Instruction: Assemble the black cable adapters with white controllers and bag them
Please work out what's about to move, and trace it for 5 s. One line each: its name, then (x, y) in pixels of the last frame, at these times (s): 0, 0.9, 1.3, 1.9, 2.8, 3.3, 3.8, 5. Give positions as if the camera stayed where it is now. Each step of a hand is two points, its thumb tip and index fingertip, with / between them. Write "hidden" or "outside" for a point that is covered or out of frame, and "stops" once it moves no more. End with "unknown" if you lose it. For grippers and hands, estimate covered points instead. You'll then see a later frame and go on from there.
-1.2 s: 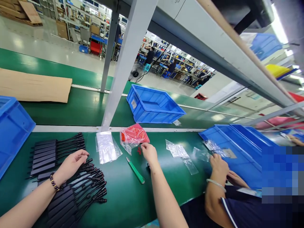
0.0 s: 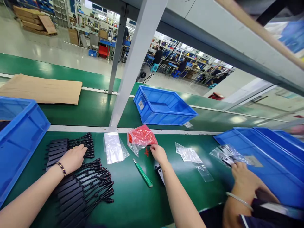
left hand: (81, 157)/(86, 154) (86, 159)/(83, 160) (91, 157)/(94, 149) (96, 152)/(96, 155) (98, 154)/(93, 159) (94, 148)/(95, 152) (94, 152)/(95, 153) (96, 152)/(97, 150)
right hand: (152, 149)/(150, 149) (144, 148)/(143, 150) (109, 152)/(110, 151) (99, 151)/(99, 153) (97, 153)/(98, 156) (102, 149)/(102, 147) (96, 151)/(96, 152) (152, 151)/(148, 151)

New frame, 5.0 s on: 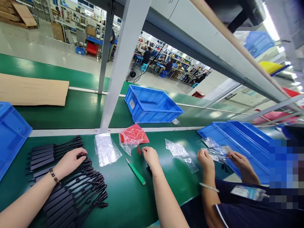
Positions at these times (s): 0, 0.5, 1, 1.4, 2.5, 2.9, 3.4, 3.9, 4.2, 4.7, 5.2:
left hand: (87, 156)/(88, 155) (68, 146)/(70, 146) (69, 155)/(71, 154) (71, 156)/(72, 155) (86, 154)/(85, 157) (85, 154)/(85, 157) (85, 153)/(87, 154) (86, 154)/(83, 156) (84, 154)/(84, 156) (70, 139)/(74, 139) (68, 150)/(71, 151)
right hand: (144, 150)/(141, 151) (141, 154)/(140, 156) (142, 153)/(141, 153) (129, 150)/(127, 150) (89, 153)/(88, 155) (88, 153)/(87, 154) (90, 151)/(88, 151) (87, 153)/(87, 156) (86, 153)/(86, 155) (92, 148)/(93, 148) (91, 149)/(92, 151)

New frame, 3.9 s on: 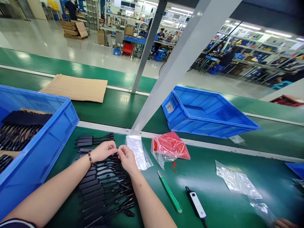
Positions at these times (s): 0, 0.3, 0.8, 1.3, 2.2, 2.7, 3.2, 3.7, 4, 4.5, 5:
left hand: (118, 150)/(115, 152) (116, 151)/(116, 152) (106, 133)/(109, 133) (102, 141)/(105, 143) unknown
right hand: (119, 150)/(118, 153) (117, 150)/(117, 152) (124, 146)/(124, 146) (123, 147)/(123, 148) (147, 153)/(144, 151) (179, 169)/(175, 170) (134, 143)/(133, 142) (116, 139)/(117, 139) (115, 139)/(115, 140) (115, 140)/(115, 143) (121, 137)/(121, 137)

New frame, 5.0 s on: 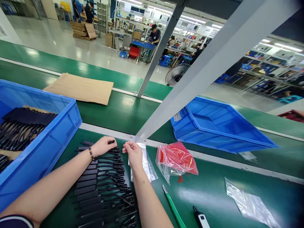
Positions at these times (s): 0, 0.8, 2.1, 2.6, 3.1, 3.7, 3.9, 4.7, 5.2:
green craft knife: (173, 208) (173, 208) (173, 208) (173, 208) (173, 208) (168, 196) (165, 196) (214, 222) (228, 227)
black cable adapter with white controller: hidden hidden hidden hidden hidden outside outside outside (148, 222)
left hand: (117, 145)/(117, 148) (118, 147)/(115, 149) (114, 146)/(115, 145) (117, 148)/(114, 149) (114, 148)/(116, 148) (103, 159)/(103, 155) outside outside (153, 213)/(161, 210)
right hand: (125, 144)/(125, 144) (119, 146)/(118, 149) (119, 145)/(117, 146) (118, 147)/(117, 150) unknown

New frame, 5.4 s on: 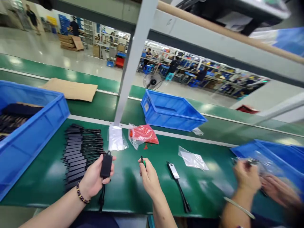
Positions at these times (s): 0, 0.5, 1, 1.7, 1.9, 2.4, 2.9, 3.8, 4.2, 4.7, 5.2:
green craft knife: (143, 161) (119, 165) hidden hidden hidden hidden hidden (117, 181) (114, 191) (115, 188) (116, 185)
black cable adapter with white controller: (106, 165) (94, 169) (94, 170) (95, 170) (96, 170) (96, 171) (97, 171) (101, 163) (107, 165) (162, 166) (162, 167)
left hand: (105, 155)/(115, 157) (96, 159)/(105, 163) (94, 161)/(103, 162) (95, 162)/(103, 163) (96, 162)/(104, 163) (96, 163)/(103, 164) (98, 163)/(105, 163) (101, 156)/(110, 155) (106, 159)/(114, 158) (82, 189)/(81, 183) (71, 189)/(70, 183)
right hand: (143, 164)/(139, 161) (120, 168)/(116, 164) (106, 164)/(104, 169) (106, 163)/(105, 169) (106, 163)/(105, 170) (107, 163)/(106, 171) (106, 164)/(106, 174) (111, 176)/(112, 178) (109, 188)/(109, 195) (166, 179)/(166, 185) (143, 173)/(142, 174)

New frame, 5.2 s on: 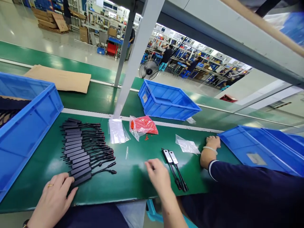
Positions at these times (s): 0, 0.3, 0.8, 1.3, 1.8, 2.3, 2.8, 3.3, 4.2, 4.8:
green craft knife: (124, 179) (123, 177) (117, 182) (119, 182) hidden hidden hidden hidden hidden hidden
black cable adapter with white controller: (82, 179) (82, 184) (105, 161) (110, 161) (111, 167) (111, 168) (111, 168) (112, 167) (110, 165) (108, 160)
left hand: (76, 188)/(73, 182) (75, 194)/(74, 187) (105, 159)/(103, 152) (107, 158)/(110, 152) (108, 159)/(116, 167) (108, 159)/(115, 167) (108, 160)/(115, 168) (108, 159)/(116, 165) (107, 156)/(114, 164) (106, 155)/(114, 155)
right hand: (148, 164)/(147, 165) (101, 181)/(98, 178) (111, 179)/(109, 184) (111, 180)/(112, 185) (121, 161)/(120, 168) (119, 159)/(119, 166) (119, 161)/(120, 171) (119, 159)/(118, 164) (122, 157)/(124, 167) (124, 159)/(125, 162)

